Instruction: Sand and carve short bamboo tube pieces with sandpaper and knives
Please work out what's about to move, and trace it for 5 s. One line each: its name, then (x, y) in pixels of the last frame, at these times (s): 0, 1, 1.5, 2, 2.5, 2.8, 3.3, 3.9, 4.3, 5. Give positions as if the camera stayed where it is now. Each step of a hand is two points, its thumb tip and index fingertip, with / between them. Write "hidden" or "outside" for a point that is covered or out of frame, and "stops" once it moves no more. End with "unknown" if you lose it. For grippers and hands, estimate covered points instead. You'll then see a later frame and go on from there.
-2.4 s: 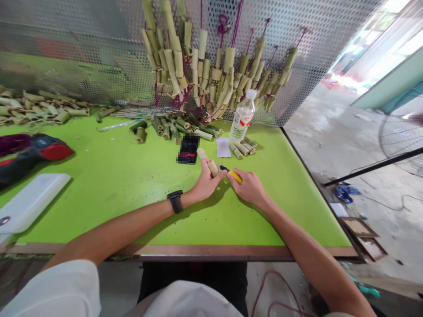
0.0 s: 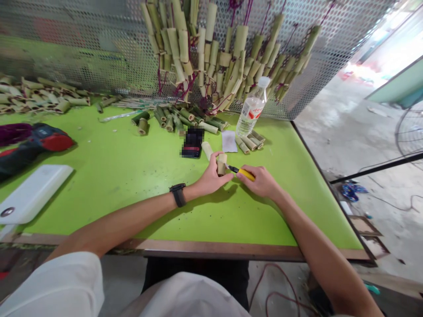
yellow utility knife: (244, 173) (243, 169) (241, 173) (240, 173) (245, 171) (241, 175) (236, 171) stops
left hand: (236, 175)/(225, 155) (235, 166)/(223, 157) (240, 171)/(225, 157) (235, 167)/(224, 158) (237, 170)/(223, 156) (239, 171)/(225, 156) (233, 164)/(219, 155) stops
right hand: (236, 174)/(243, 180) (235, 168)/(234, 173) (234, 172)/(233, 174) (233, 173)/(230, 170) (237, 170)/(233, 167) (235, 174)/(230, 172) (231, 172)/(229, 168) (231, 174)/(227, 171) (230, 172)/(227, 169) (229, 174)/(226, 174)

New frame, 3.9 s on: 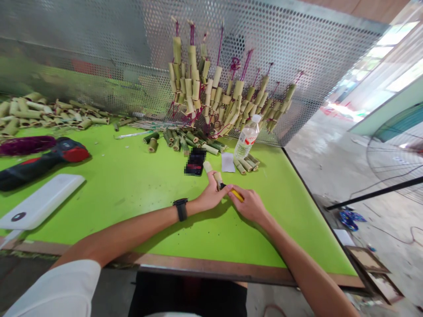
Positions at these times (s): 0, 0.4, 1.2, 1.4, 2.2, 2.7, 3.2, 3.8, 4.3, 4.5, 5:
right hand: (229, 193)/(225, 190) (229, 190)/(225, 187) (227, 192)/(225, 192) (227, 192)/(225, 189) (229, 192)/(227, 193) (232, 188)/(234, 190) (231, 190)/(232, 194) (229, 190)/(230, 191) (234, 187)/(233, 190) (233, 189)/(232, 194) (232, 190)/(230, 193)

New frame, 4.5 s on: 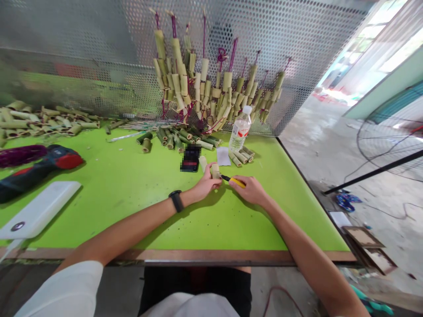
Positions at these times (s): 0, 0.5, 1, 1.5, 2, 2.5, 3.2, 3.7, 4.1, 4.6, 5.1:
left hand: (224, 181)/(219, 163) (231, 182)/(219, 166) (232, 181)/(222, 169) (231, 181)/(221, 169) (229, 177)/(220, 168) (231, 181)/(219, 167) (233, 182)/(222, 171) (232, 179)/(220, 168) (231, 177)/(219, 169) (232, 181)/(220, 168) (232, 181)/(222, 169)
right hand: (229, 181)/(229, 186) (228, 183)/(227, 186) (228, 184)/(225, 184) (228, 183)/(226, 181) (229, 180)/(230, 174) (229, 183)/(230, 188) (228, 184)/(228, 188) (228, 184)/(228, 185) (229, 182)/(230, 184) (229, 184)/(231, 189) (228, 183)/(231, 191)

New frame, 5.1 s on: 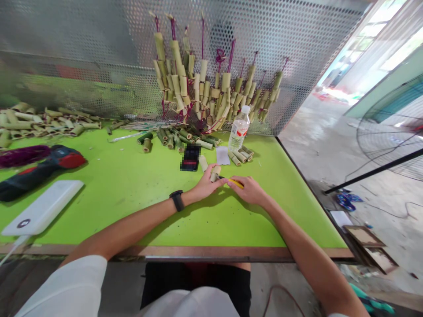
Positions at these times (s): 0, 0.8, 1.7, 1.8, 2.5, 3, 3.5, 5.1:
left hand: (231, 179)/(221, 168) (225, 173)/(219, 165) (228, 176)/(220, 168) (229, 176)/(219, 168) (216, 162)/(214, 169) (230, 180)/(218, 168) stops
right hand: (227, 182)/(230, 190) (231, 178)/(231, 179) (228, 181)/(228, 182) (228, 181)/(229, 184) (228, 180)/(230, 184) (227, 183)/(229, 187) (228, 183)/(230, 188) (229, 183)/(233, 189)

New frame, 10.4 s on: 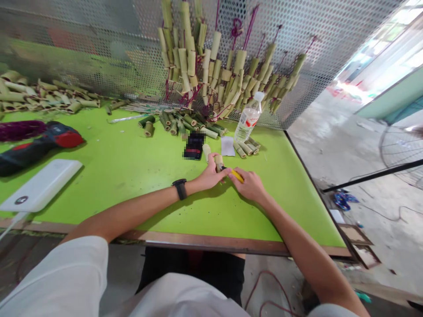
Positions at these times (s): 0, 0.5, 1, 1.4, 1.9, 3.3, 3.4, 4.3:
right hand: (227, 173)/(229, 180) (229, 171)/(230, 176) (226, 173)/(227, 178) (229, 171)/(231, 177) (229, 173)/(232, 178) (234, 175)/(235, 178) (234, 175)/(235, 178) (236, 171)/(235, 171)

